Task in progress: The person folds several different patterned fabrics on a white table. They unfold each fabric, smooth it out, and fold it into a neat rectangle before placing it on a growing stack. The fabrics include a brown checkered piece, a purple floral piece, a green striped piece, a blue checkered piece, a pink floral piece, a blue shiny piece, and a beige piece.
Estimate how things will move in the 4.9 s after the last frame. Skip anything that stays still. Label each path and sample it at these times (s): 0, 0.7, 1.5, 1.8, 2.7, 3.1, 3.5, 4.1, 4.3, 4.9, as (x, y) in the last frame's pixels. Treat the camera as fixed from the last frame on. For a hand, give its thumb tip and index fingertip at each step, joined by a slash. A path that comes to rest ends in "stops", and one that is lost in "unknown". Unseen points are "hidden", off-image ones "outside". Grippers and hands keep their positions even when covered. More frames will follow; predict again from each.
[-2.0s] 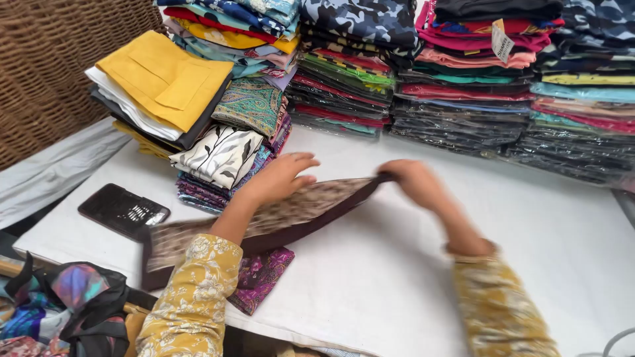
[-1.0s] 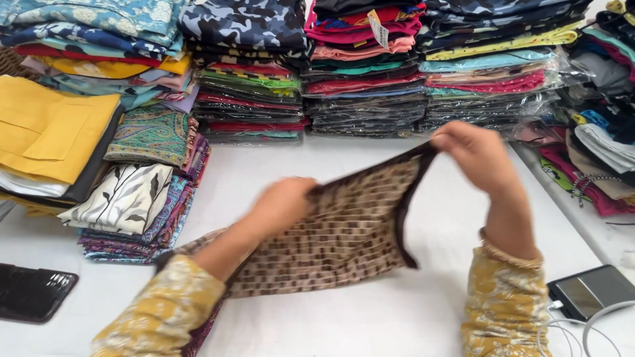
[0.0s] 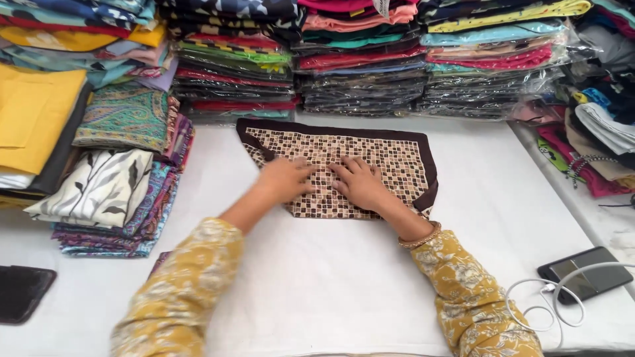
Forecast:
brown checkered fabric: (335, 169) (322, 175) (331, 171) (324, 172) (315, 186) (307, 195) (304, 198) (311, 194) (315, 193) (313, 165)
left hand: (316, 190)/(316, 166) (297, 204)/(297, 179) (285, 214)/(290, 196) (309, 228)/(312, 206) (191, 214)/(208, 206) (199, 225)/(206, 215) (205, 225)/(206, 216) (210, 221)/(209, 216) (207, 217)/(207, 214) (220, 146)/(214, 143)
right hand: (335, 185)/(333, 166) (314, 206)/(309, 184) (431, 232)/(412, 207) (411, 207)/(401, 199) (436, 227)/(434, 220) (403, 232)/(392, 214) (396, 232)/(388, 203) (422, 223)/(412, 193) (442, 225)/(433, 206) (400, 147)/(404, 137)

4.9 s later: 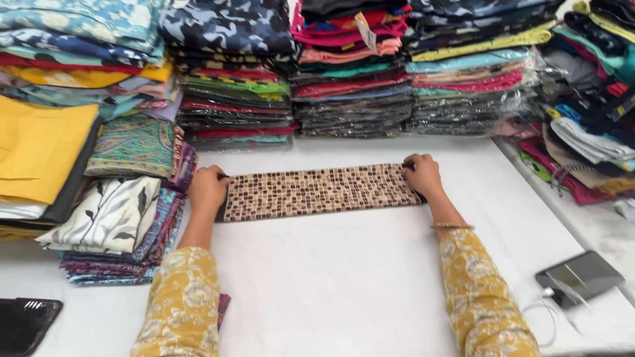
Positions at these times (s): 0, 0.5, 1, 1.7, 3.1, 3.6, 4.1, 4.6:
brown checkered fabric: (319, 191) (327, 175) (337, 198) (275, 199) (271, 200) (260, 199) (262, 196) (251, 191)
left hand: (229, 176)/(222, 173) (230, 162)/(225, 153) (235, 210)/(241, 205) (235, 211)/(238, 194) (239, 199)/(233, 182) (235, 190)/(225, 191) (251, 187)/(242, 181) (238, 185)/(242, 169)
right hand: (403, 172)/(406, 162) (416, 157)/(418, 151) (445, 210)/(437, 204) (290, 196)/(275, 192) (298, 169)/(302, 169) (298, 166)/(297, 165) (312, 189)/(310, 183) (314, 193)/(309, 187)

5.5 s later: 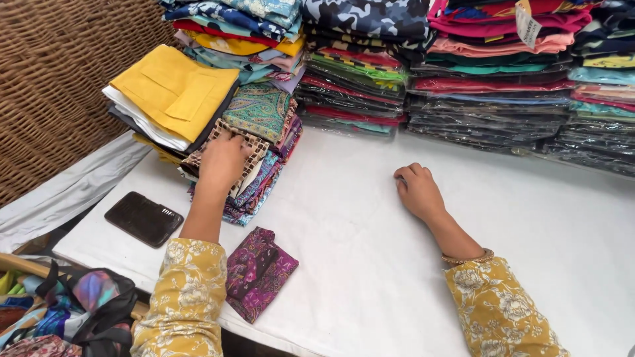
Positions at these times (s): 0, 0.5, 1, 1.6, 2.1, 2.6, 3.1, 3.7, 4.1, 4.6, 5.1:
purple floral fabric: (258, 273) (258, 273) (328, 226) (438, 178) (450, 178) (428, 181) (425, 188) (428, 160) (454, 122) (422, 196) (415, 208)
left hand: (240, 148)/(236, 150) (266, 192)/(249, 177) (311, 197)/(318, 191) (407, 149)/(420, 151) (446, 191)/(456, 133) (411, 143)/(421, 147) (408, 168)/(420, 158) (347, 111)/(352, 102) (352, 112)/(356, 105) (337, 208)/(340, 203) (336, 194)/(337, 193)
right hand: (399, 183)/(396, 177) (397, 184)/(394, 178) (395, 170)/(388, 165) (475, 155)/(471, 153) (450, 159)/(453, 155) (471, 161)/(473, 147) (496, 158)/(494, 147) (567, 150)/(566, 138) (581, 150)/(581, 139) (517, 257)/(512, 247) (504, 228)/(501, 224)

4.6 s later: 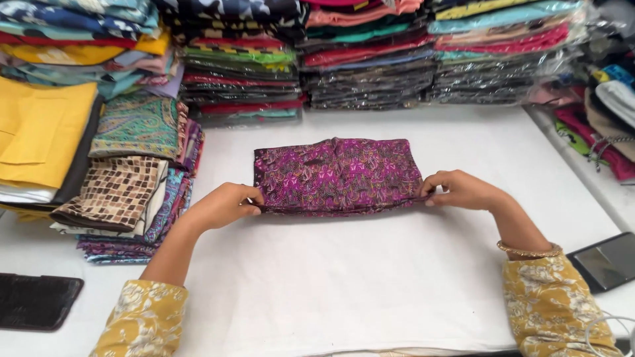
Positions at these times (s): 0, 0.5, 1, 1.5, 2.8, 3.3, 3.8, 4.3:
purple floral fabric: (337, 177) (333, 189) (333, 182) (333, 181) (290, 187) (308, 183) (288, 187) (295, 183)
left hand: (258, 212)/(260, 205) (253, 197)/(255, 195) (258, 177)/(253, 165) (265, 167)/(258, 151) (272, 170)/(267, 150) (287, 174)/(288, 158) (299, 194)/(294, 168) (299, 171)/(272, 169)
right hand: (428, 205)/(422, 197) (412, 182)/(409, 179) (405, 168)/(409, 153) (411, 158)/(414, 153) (345, 167)/(354, 167) (348, 170)/(354, 155) (293, 170)/(296, 153) (329, 138)/(328, 140)

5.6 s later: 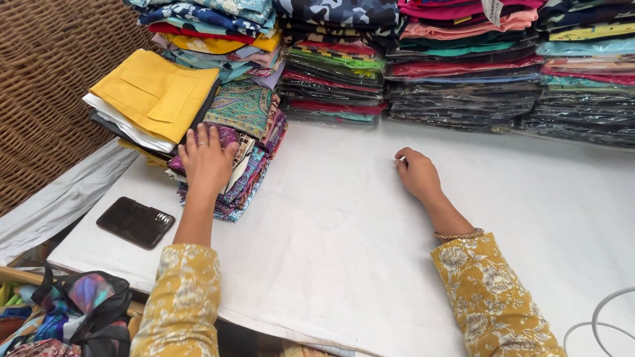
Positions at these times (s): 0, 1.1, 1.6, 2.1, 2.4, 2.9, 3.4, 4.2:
purple floral fabric: (220, 142) (209, 169) stops
green striped fabric: hidden hidden hidden (253, 163) (292, 187) (300, 192) (426, 149) (481, 209)
bunch of assorted colorful fabrics: hidden hidden (48, 140) (265, 240) (284, 250) stops
right hand: (398, 162)/(399, 158) (372, 164)/(369, 166) (470, 129)/(457, 120) (456, 140)/(446, 129) (428, 160)/(422, 145) (427, 157)/(424, 140) (491, 128)/(486, 116) (437, 166)/(433, 142)

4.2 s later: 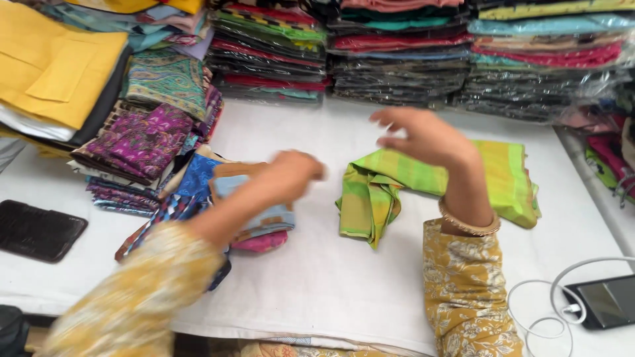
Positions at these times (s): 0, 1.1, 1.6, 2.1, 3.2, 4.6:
green striped fabric: (422, 177) (467, 151) hidden hidden (370, 136) (377, 172)
bunch of assorted colorful fabrics: (223, 203) (223, 203) (185, 260) (189, 270) (212, 232) (212, 232)
left hand: (305, 187)/(316, 178) (293, 166)/(295, 135) (194, 260)/(216, 244) (240, 250)/(241, 236) (239, 106)/(243, 97) (299, 165)/(320, 153)
right hand: (381, 139)/(375, 117) (593, 105)/(583, 104) unknown

